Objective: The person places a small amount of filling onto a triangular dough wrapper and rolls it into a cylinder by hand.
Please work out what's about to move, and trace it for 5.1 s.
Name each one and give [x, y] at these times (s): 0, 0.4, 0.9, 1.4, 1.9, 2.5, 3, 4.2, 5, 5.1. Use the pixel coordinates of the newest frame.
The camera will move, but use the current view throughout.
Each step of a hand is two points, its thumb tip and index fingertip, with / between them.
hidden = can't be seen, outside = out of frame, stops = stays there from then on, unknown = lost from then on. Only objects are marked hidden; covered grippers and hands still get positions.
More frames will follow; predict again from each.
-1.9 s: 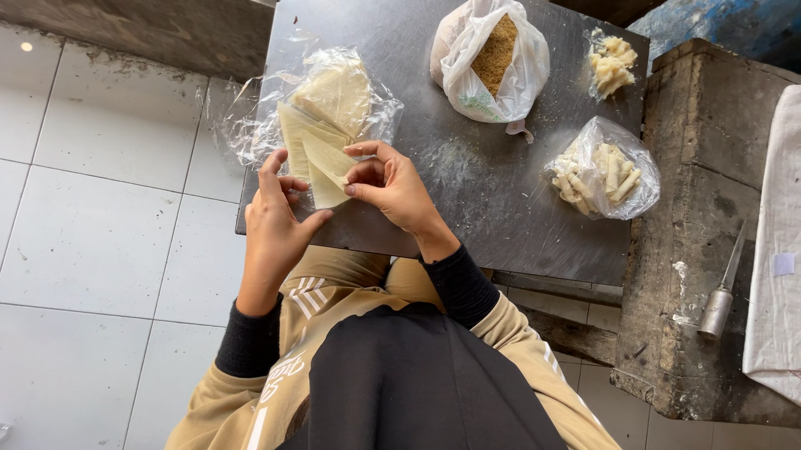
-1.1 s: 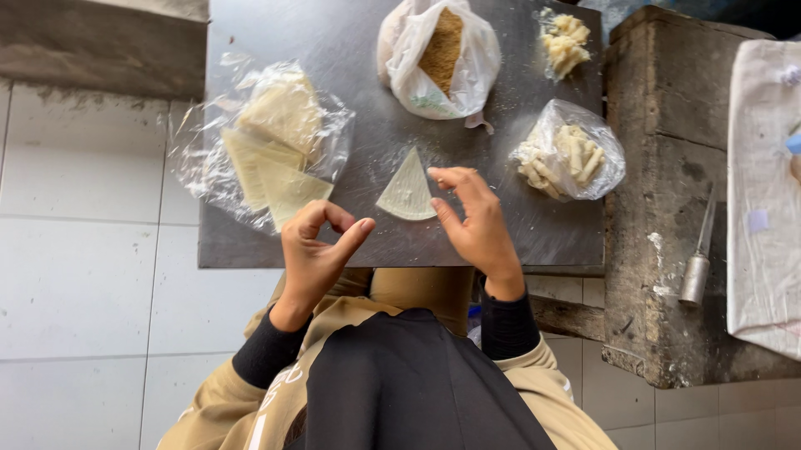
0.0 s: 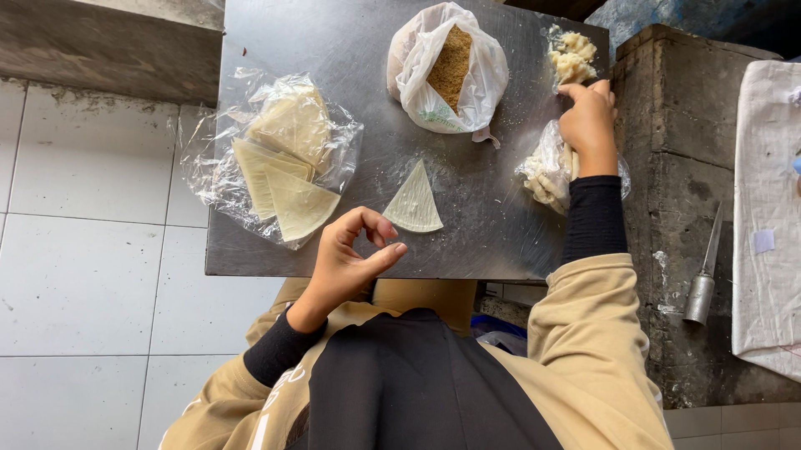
small plastic spoon: [484, 135] [484, 135] [484, 135] [496, 121] [510, 106] [446, 74] [437, 188] [506, 136] stops
left hand: [399, 249]/[387, 239] [392, 220]/[379, 188] [399, 220]/[384, 183] [400, 219]/[386, 185] [392, 215]/[390, 186] [393, 220]/[380, 182] [392, 220]/[379, 184] [412, 212]/[407, 175] [405, 230]/[417, 191] [416, 223]/[425, 200]
right hand: [578, 118]/[557, 94] [481, 175]/[458, 164] [446, 175]/[429, 158] [486, 157]/[475, 141] [521, 109]/[536, 84] [464, 66]/[476, 33] [448, 178]/[460, 147] [498, 176]/[511, 151] [423, 212]/[428, 190] [421, 213]/[430, 187]

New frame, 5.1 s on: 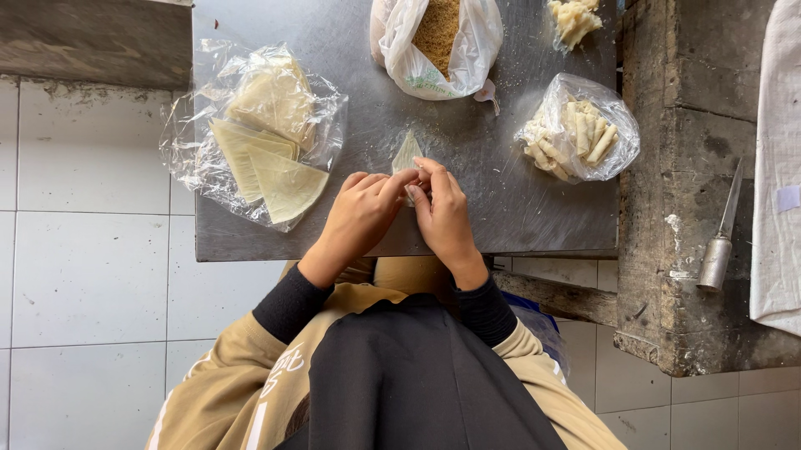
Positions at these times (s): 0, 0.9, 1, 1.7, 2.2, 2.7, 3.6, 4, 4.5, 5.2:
triangular dough wrapper: [287, 185] [287, 185] [287, 185] [287, 185] [287, 185] [287, 185] [287, 185] [287, 185] [259, 163] [387, 162]
left hand: [404, 197]/[411, 171] [396, 177]/[401, 149] [397, 170]/[394, 143] [396, 162]/[387, 132] [396, 164]/[398, 137] [395, 167]/[400, 141] [401, 172]/[387, 140] [373, 151]/[349, 109] [304, 178]/[290, 148] [414, 189]/[420, 161]
right hand: [410, 185]/[417, 157] [411, 181]/[423, 144] [412, 172]/[421, 140] [407, 162]/[417, 134] [411, 164]/[417, 135] [412, 169]/[416, 138] [411, 169]/[425, 138] [417, 149]/[433, 119] [581, 116]/[592, 104] [589, 39]/[573, 30]

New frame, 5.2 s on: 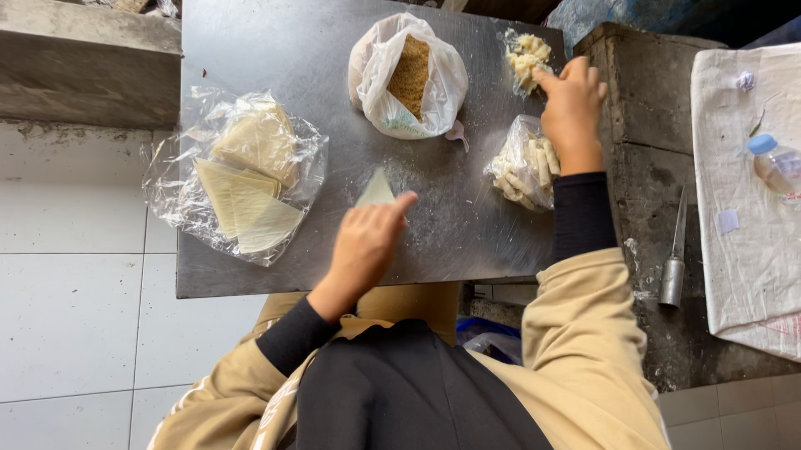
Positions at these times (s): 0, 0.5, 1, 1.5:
triangular dough wrapper: [377, 194] [392, 217] stops
left hand: [403, 219]/[408, 192] [379, 229]/[371, 199] stops
right hand: [552, 82]/[538, 75] [551, 91]/[529, 92] [539, 110]/[527, 105] [435, 193]/[417, 185]

